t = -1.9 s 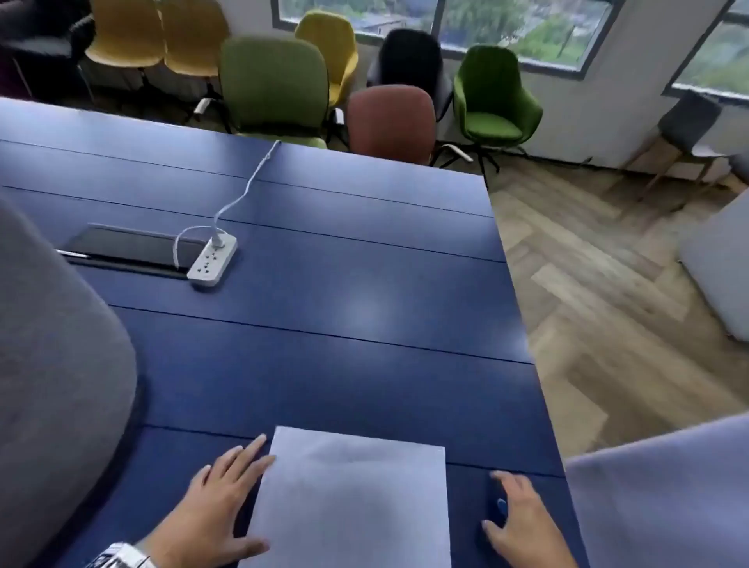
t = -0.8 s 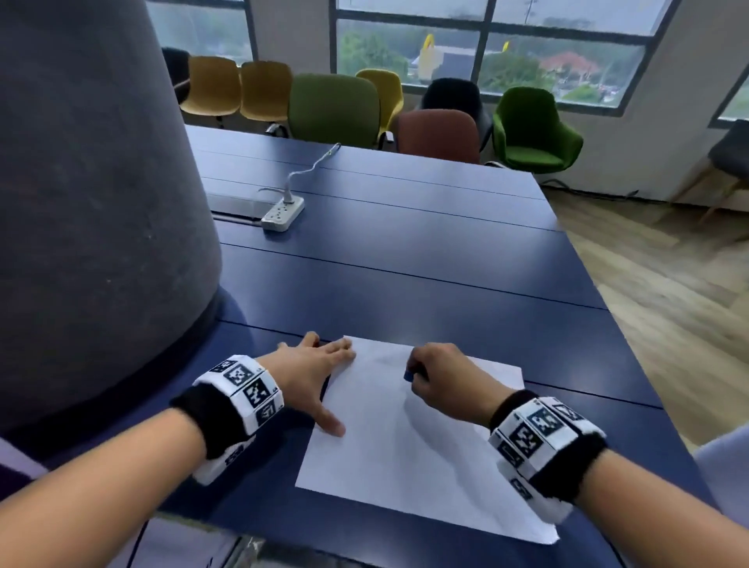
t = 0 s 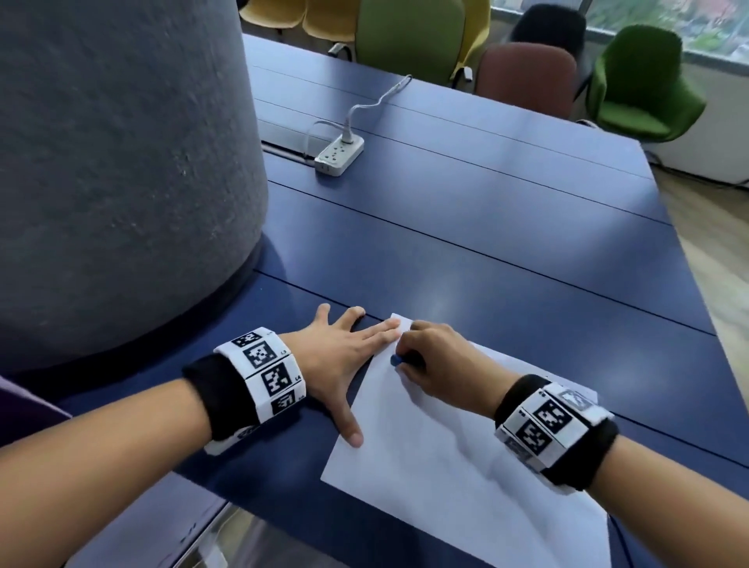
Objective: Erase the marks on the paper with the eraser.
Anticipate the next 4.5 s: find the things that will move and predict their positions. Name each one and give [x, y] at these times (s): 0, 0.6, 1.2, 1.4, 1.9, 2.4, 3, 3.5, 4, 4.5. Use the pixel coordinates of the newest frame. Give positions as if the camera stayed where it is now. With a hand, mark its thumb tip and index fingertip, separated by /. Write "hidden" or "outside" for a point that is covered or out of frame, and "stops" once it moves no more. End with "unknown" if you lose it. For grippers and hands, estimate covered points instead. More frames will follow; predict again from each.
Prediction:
small blue eraser: [399, 360] [403, 344] [393, 368] [379, 409] [383, 394] [377, 440] [386, 403] [397, 362] [407, 373] [421, 357]
white sheet of paper: [466, 451] [470, 449] [469, 447] [470, 439] [471, 443] [472, 444] [471, 445] [469, 444] [470, 459] [478, 480]
left hand: [357, 446]/[403, 329] [356, 447]/[402, 327] [355, 448]/[400, 330] [356, 447]/[396, 330] [355, 448]/[396, 331] [355, 450]/[396, 330] [355, 449]/[397, 331] [355, 448]/[401, 327] [356, 464]/[403, 338] [359, 481]/[405, 348]
right hand: [400, 360]/[410, 366] [406, 349]/[411, 351] [399, 369]/[405, 371] [385, 414]/[391, 413] [388, 404]/[395, 403] [388, 451]/[390, 449] [392, 409]/[400, 410] [401, 366]/[410, 365] [410, 379]/[419, 378] [421, 359]/[434, 360]

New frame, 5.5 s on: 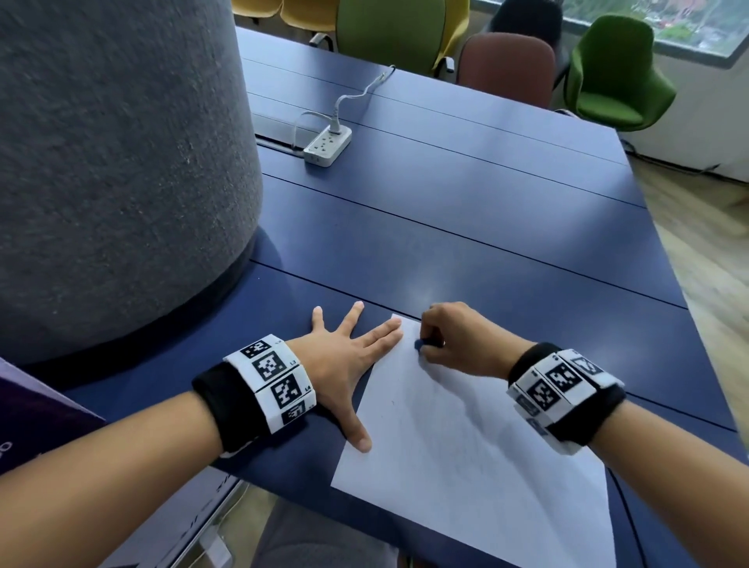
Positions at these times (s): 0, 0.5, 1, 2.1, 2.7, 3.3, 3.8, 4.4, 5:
small blue eraser: [421, 343] [416, 370] [408, 375] [401, 443] [393, 434] [404, 363] [411, 372] [417, 369] [434, 390]
white sheet of paper: [476, 445] [475, 445] [475, 445] [475, 440] [472, 439] [474, 443] [473, 442] [476, 449] [493, 481]
left hand: [364, 453]/[401, 329] [364, 454]/[401, 330] [363, 454]/[401, 331] [362, 454]/[399, 332] [362, 454]/[399, 331] [362, 454]/[402, 330] [362, 454]/[400, 331] [365, 460]/[402, 335] [375, 489]/[410, 353]
right hand: [425, 346]/[434, 347] [418, 375]/[429, 374] [413, 379]/[422, 381] [410, 451]/[413, 448] [397, 438]/[407, 435] [408, 364]/[420, 365] [416, 375]/[424, 376] [421, 371]/[432, 372] [434, 396]/[446, 396]

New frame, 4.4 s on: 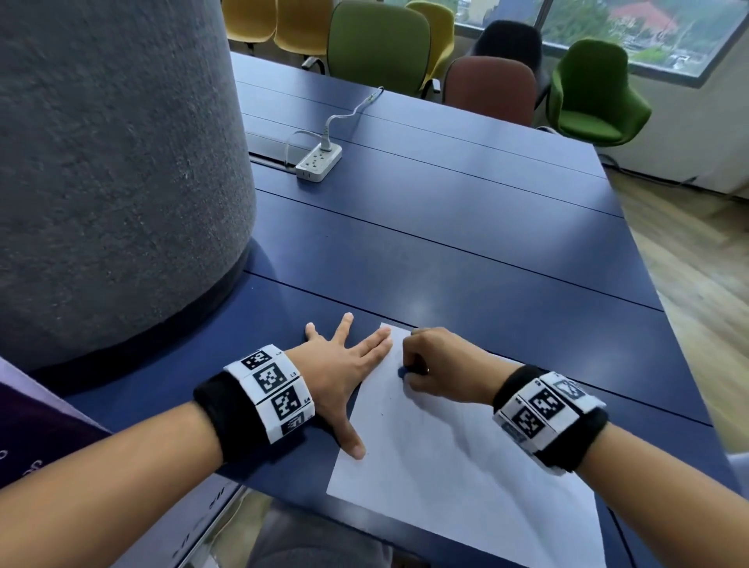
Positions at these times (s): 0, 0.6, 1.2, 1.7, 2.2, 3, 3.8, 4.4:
small blue eraser: [405, 371] [422, 391] [413, 397] [413, 419] [416, 407] [411, 463] [411, 446] [409, 415]
white sheet of paper: [462, 447] [479, 478] [481, 474] [483, 475] stops
left hand: [356, 461]/[391, 339] [366, 488]/[399, 356] [364, 495]/[397, 361] stops
right hand: [409, 374]/[419, 374] [422, 397]/[433, 396] [414, 398]/[421, 398] [412, 422]/[422, 421] [412, 410]/[423, 410] [413, 469]/[417, 465] [412, 453]/[418, 451] [410, 419]/[419, 417]

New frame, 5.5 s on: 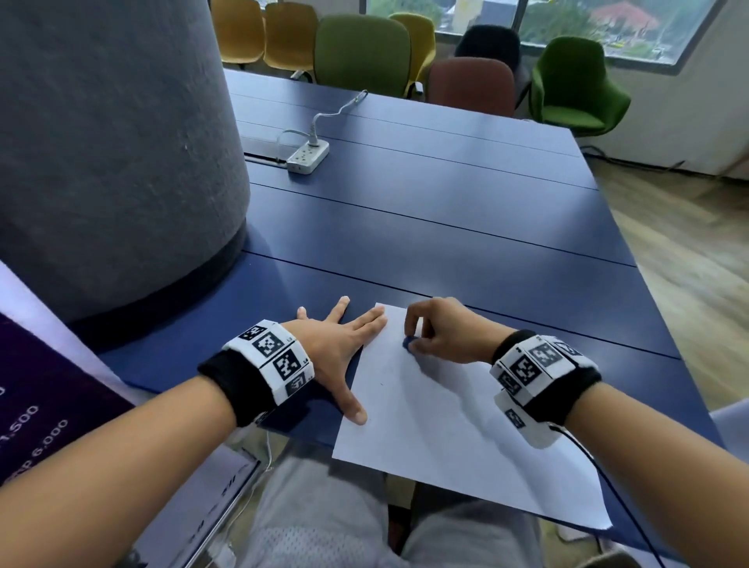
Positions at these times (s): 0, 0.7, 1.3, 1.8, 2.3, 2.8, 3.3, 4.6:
small blue eraser: [410, 342] [404, 355] [403, 407] [388, 416] [413, 343] [402, 373] [404, 412] [412, 342]
right hand: [409, 346]/[411, 340] [404, 357]/[405, 352] [401, 407]/[400, 401] [390, 418]/[387, 415] [413, 345]/[413, 342] [405, 378]/[406, 373] [407, 411]/[402, 406] [412, 344]/[413, 339]

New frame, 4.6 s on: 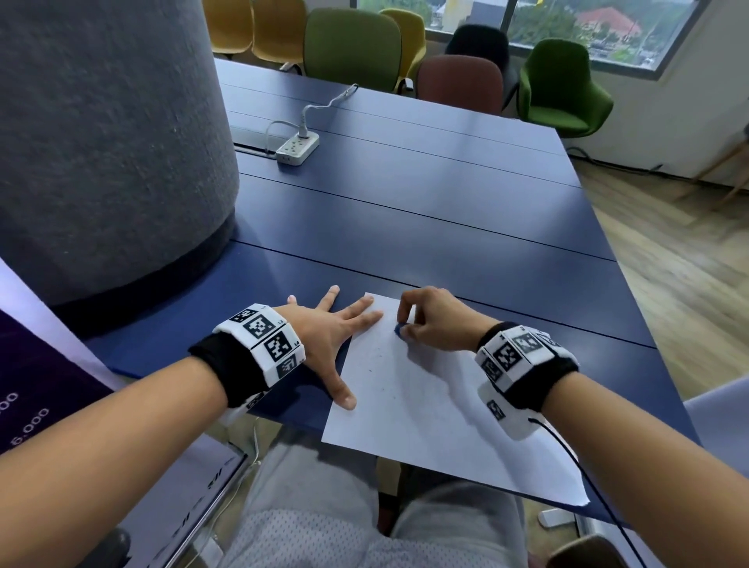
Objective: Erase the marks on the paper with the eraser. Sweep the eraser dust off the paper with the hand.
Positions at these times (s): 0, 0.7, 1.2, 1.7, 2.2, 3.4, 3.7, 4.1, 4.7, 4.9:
small blue eraser: [400, 330] [395, 358] [396, 400] [474, 429] [485, 444] stops
left hand: [348, 412]/[378, 312] [348, 414]/[379, 313] [347, 413]/[378, 313] [352, 408]/[383, 309] [469, 470]/[456, 384] [450, 363]/[433, 309] [418, 367]/[403, 316] [421, 430]/[420, 367] [372, 375]/[343, 319] [387, 427]/[398, 367]
right hand: [400, 332]/[402, 327] [399, 359]/[396, 357] [397, 401]/[392, 400] [468, 431]/[472, 432] [473, 448]/[468, 391] [472, 450]/[469, 424] [473, 449]/[486, 427] [473, 453]/[474, 434] [473, 451]/[488, 432] [471, 452]/[484, 432]

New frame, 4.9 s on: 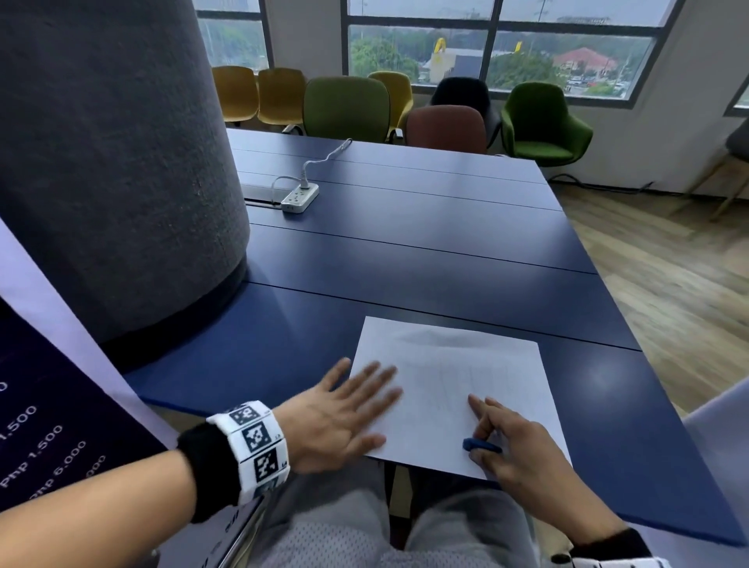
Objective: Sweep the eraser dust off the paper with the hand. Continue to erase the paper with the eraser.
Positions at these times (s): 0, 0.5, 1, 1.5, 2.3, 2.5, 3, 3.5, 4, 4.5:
small blue eraser: [480, 446] [477, 444] [417, 352] [412, 348] [407, 360] [405, 387] [412, 371] [398, 410] [402, 389] [407, 386]
left hand: [385, 430]/[396, 380] [395, 406]/[396, 343] [377, 428]/[393, 339] [374, 432]/[390, 336] stops
right hand: [468, 455]/[475, 432] [465, 456]/[471, 449] [415, 355]/[419, 349] [412, 348]/[416, 346] [406, 362]/[409, 360] [406, 385]/[404, 381] [411, 370]/[413, 367] [399, 411]/[397, 406] [400, 389]/[404, 384] [408, 390]/[411, 384]

